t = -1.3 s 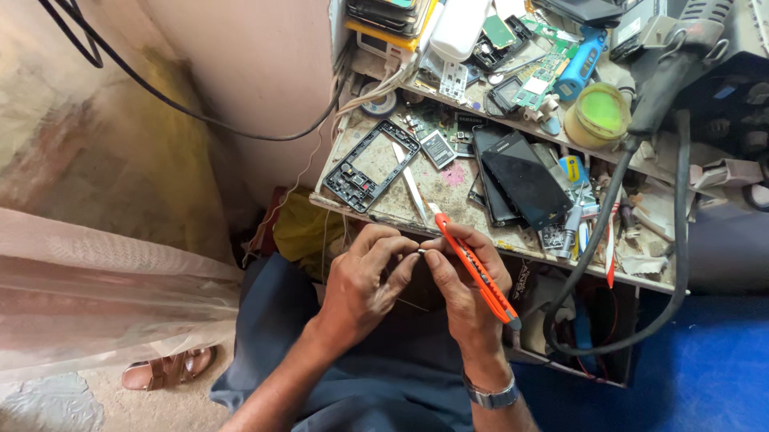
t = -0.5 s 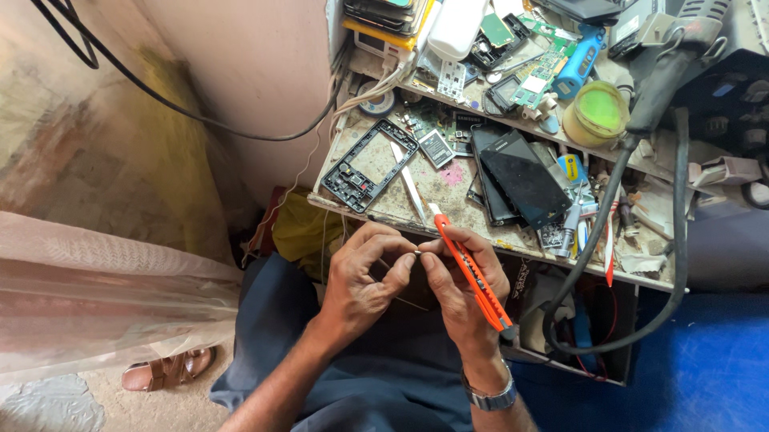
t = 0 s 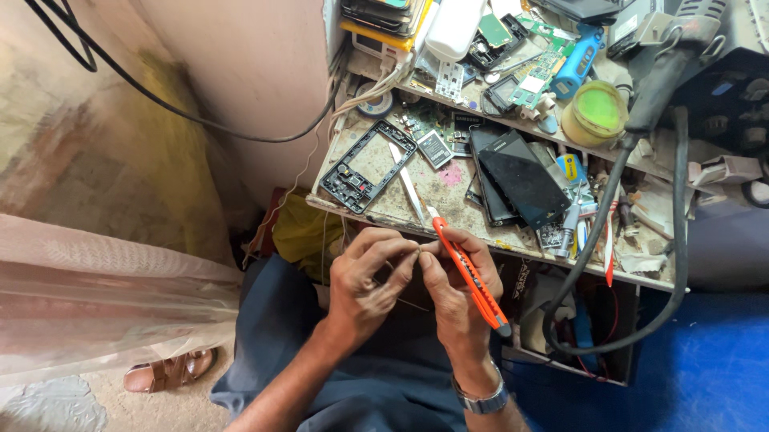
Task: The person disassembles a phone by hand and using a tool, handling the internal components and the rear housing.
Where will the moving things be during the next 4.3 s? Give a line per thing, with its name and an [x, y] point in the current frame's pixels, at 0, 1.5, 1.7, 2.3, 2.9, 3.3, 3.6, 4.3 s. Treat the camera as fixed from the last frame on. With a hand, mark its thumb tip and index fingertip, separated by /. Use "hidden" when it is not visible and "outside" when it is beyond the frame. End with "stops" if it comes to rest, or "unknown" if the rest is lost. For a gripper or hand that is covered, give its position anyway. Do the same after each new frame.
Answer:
orange utility knife: [470, 274] [445, 270] stops
tiny phone component: [418, 250] [400, 224] stops
left hand: [411, 256]/[409, 242] [393, 233]/[393, 220] [394, 233]/[392, 220] [398, 233]/[396, 219] stops
right hand: [426, 258]/[444, 230] [425, 251]/[434, 229] [420, 254]/[424, 238] stops

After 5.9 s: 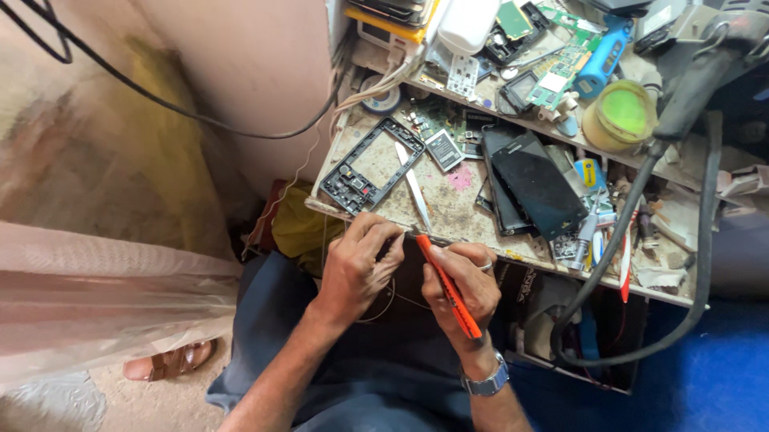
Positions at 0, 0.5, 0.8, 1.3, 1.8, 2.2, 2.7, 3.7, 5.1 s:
orange utility knife: [448, 287] [458, 281] [452, 290] [441, 300] [460, 275] [458, 269] [455, 274] [446, 291] [450, 287]
tiny phone component: [406, 232] [415, 252] [424, 248] [418, 248] [418, 247] [415, 241] [405, 234] stops
left hand: [402, 240]/[398, 230] [409, 260]/[407, 247] [417, 265]/[416, 243] [413, 256]/[413, 249] [411, 254]/[415, 250] [410, 246]/[412, 245] [401, 237]/[399, 231] [406, 237]/[402, 230] [407, 238]/[402, 231]
right hand: [428, 263]/[432, 248] [418, 260]/[433, 246] [423, 252]/[439, 244] [424, 261]/[431, 247] [430, 252]/[443, 230] [426, 248]/[442, 227] [417, 261]/[438, 237] [427, 267]/[430, 257] [430, 267]/[434, 251]

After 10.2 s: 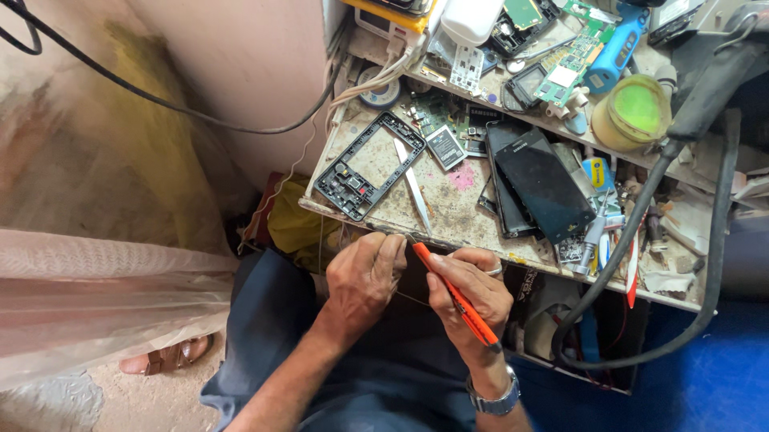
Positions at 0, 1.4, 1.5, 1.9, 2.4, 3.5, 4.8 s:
orange utility knife: [455, 294] [479, 288] [513, 288] [598, 204] stops
black phone rear housing frame: [370, 166] [370, 166] [370, 166] [370, 166] [370, 166] [373, 161] [409, 282]
tiny phone component: [406, 238] [396, 239] [395, 243] [392, 267] [408, 264] [484, 262] [408, 250]
left hand: [402, 246]/[400, 234] [391, 243]/[388, 247] [388, 246]/[388, 252] [384, 268]/[383, 274] [395, 265]/[403, 272] [346, 160]/[334, 150] [399, 251]/[402, 241]
right hand: [430, 273]/[432, 254] [448, 265]/[459, 246] [477, 259]/[483, 245] [588, 216]/[627, 186] [586, 203]/[598, 184] [490, 281]/[490, 261] [414, 258]/[427, 235]

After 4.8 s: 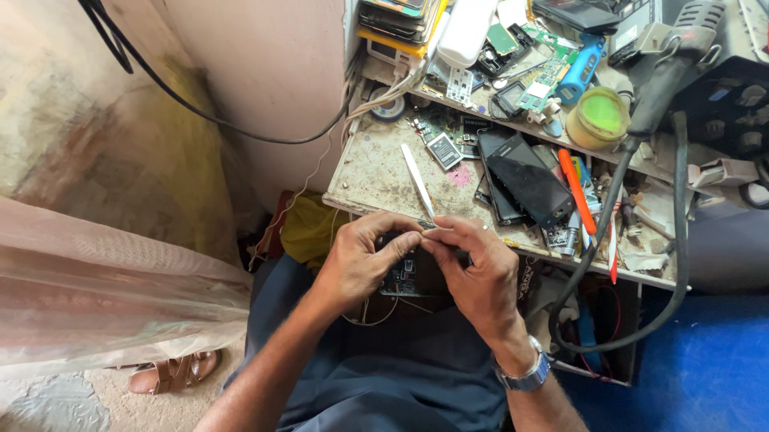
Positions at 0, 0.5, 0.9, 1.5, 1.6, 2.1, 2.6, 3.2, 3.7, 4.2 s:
black phone rear housing frame: [423, 266] [423, 271] [421, 271] [420, 273] [421, 273] [426, 279] [427, 279] [424, 275] [419, 269] [409, 260]
tiny phone component: [422, 234] [415, 238] [416, 246] [415, 246] [416, 245] [417, 252] [416, 253] hidden hidden hidden
left hand: [414, 237]/[414, 231] [410, 238]/[406, 234] [404, 233]/[401, 233] [409, 236]/[403, 235] [410, 236]/[403, 235] [413, 245]/[410, 243] [408, 243]/[406, 249] [402, 243]/[401, 249] [388, 246]/[389, 227] [374, 276]/[373, 212]
right hand: [427, 242]/[438, 219] [421, 242]/[422, 232] [423, 251]/[428, 240] [418, 252]/[428, 243] [420, 252]/[429, 243] [422, 260]/[426, 247] [424, 258]/[424, 247] [434, 246]/[434, 238] [446, 251]/[448, 245] [484, 219]/[493, 211]

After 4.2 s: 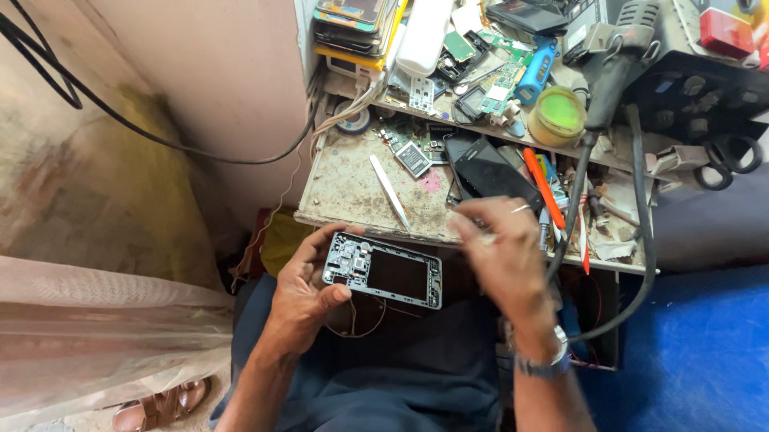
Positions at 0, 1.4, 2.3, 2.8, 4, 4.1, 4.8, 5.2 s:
black phone rear housing frame: [383, 270] [378, 239] [377, 207] stops
smartphone body with black screen and exposed circuit board: [496, 176] [530, 174] [508, 177] [498, 184] [398, 337] [397, 341] [399, 356] [399, 360]
left hand: [348, 290]/[344, 225] [342, 255]/[338, 196] [359, 245]/[322, 184] [365, 250]/[319, 186] [398, 329]/[408, 316] [400, 334]/[409, 320] [410, 362]/[411, 332] [411, 366]/[414, 335]
right hand: [455, 221]/[463, 212] [578, 185]/[514, 175] [552, 189]/[493, 175] [540, 195]/[489, 173] [425, 318]/[425, 301] [426, 320]/[425, 305] [428, 332]/[429, 320] [428, 336]/[431, 327]

